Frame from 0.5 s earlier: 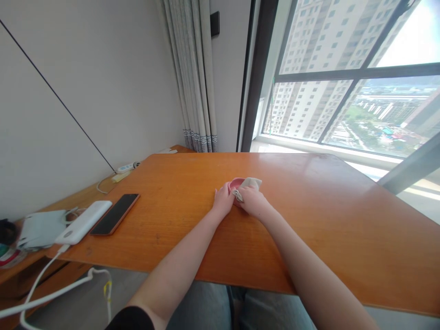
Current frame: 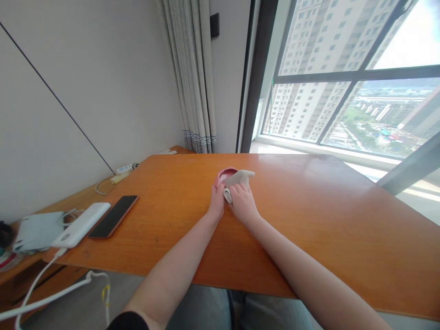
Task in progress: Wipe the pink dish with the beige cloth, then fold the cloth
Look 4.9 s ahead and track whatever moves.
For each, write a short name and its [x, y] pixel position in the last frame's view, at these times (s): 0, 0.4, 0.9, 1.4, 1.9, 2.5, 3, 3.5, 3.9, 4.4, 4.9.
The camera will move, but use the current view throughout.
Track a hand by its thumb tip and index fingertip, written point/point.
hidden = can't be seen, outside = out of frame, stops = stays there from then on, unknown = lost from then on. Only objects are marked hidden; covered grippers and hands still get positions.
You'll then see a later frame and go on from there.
beige cloth: [237, 181] [245, 182] [243, 185] [240, 187] [243, 185] [244, 185] [246, 186] [238, 193] [240, 188] [242, 191] [238, 194]
right hand: [230, 196]/[228, 195] [238, 197]/[236, 195] [237, 199]/[239, 199] [232, 204]/[237, 203] [231, 201]/[239, 202] [236, 197]/[238, 199] [237, 198]/[239, 200] [235, 205]/[236, 205] [235, 201]/[237, 201] [235, 201]/[233, 200] [236, 203]/[233, 203]

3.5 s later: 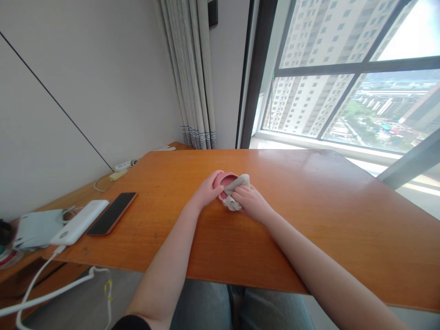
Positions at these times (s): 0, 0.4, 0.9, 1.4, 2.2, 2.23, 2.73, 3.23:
pink dish: [227, 182] [230, 177] [229, 179] [229, 180] [229, 177] [229, 178] [230, 172] [225, 180]
beige cloth: [236, 190] [239, 185] [240, 188] [236, 190] [240, 186] [239, 187] [241, 183] [244, 177]
left hand: [224, 186]/[226, 174] [228, 184]/[223, 170] [228, 184]/[214, 172] [225, 178]/[218, 171] [231, 182]/[224, 176] [231, 183]/[224, 177] [232, 180]/[223, 169] [229, 181]/[227, 175]
right hand: [233, 202]/[234, 202] [233, 198]/[235, 198] [234, 198]/[231, 197] [235, 200]/[232, 200] [236, 194]/[233, 194] [235, 194]/[232, 195] [237, 192]/[234, 194] [246, 190]/[239, 171]

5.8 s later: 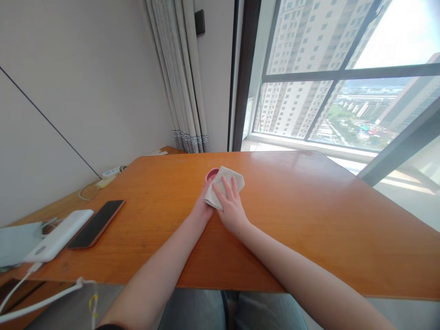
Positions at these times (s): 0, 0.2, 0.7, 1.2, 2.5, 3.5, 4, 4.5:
pink dish: hidden [219, 182] [213, 184] [225, 193] hidden [224, 191] [219, 185] [231, 195]
beige cloth: [224, 187] [234, 182] [228, 183] [233, 180] [231, 185] [262, 173] [252, 175] [241, 176]
right hand: [220, 203]/[213, 185] [228, 195]/[224, 189] [226, 197]/[220, 182] [237, 192]/[230, 185] [226, 197]/[223, 194] [273, 170]/[265, 168] unknown

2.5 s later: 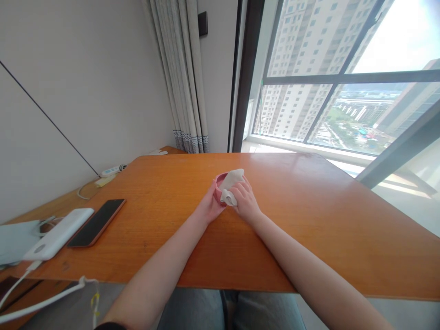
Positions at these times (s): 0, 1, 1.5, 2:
beige cloth: [232, 185] [263, 175] [253, 176] [242, 177]
right hand: [227, 197]/[224, 194] [274, 171]/[266, 170] unknown

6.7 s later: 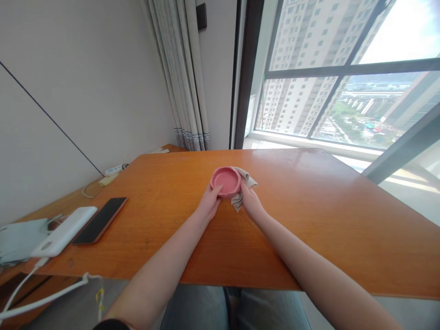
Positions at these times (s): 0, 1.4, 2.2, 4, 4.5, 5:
pink dish: [225, 182] [236, 189] [232, 192] [276, 169] [304, 178] [306, 181]
beige cloth: [243, 186] [249, 177] [243, 179] [230, 199] [230, 202] [230, 204]
left hand: [225, 184]/[222, 178] [225, 181]/[234, 187] [223, 183]/[227, 181] [248, 220]/[248, 200] [239, 212]/[243, 212] [234, 206]/[236, 206]
right hand: [240, 180]/[237, 173] [245, 180]/[241, 178] [244, 180]/[238, 180] [286, 167]/[282, 167] [315, 175]/[312, 175] [320, 174]/[328, 172]

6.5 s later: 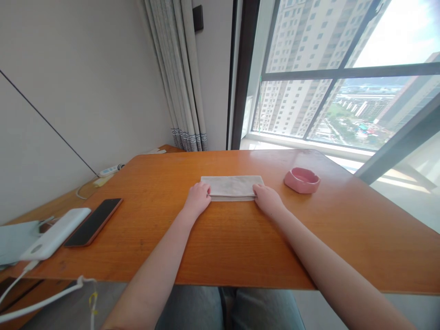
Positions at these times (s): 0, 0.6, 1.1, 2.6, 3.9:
beige cloth: [232, 188] [230, 188] [230, 189] [221, 199] [267, 192]
left hand: [205, 195]/[209, 196] [206, 189]/[202, 193] [203, 191]/[202, 190] [236, 208]/[241, 204] [228, 202]/[225, 191]
right hand: [260, 196]/[255, 196] [246, 190]/[249, 190] [240, 195]/[241, 193] [244, 200]/[239, 186] [278, 186]/[270, 176]

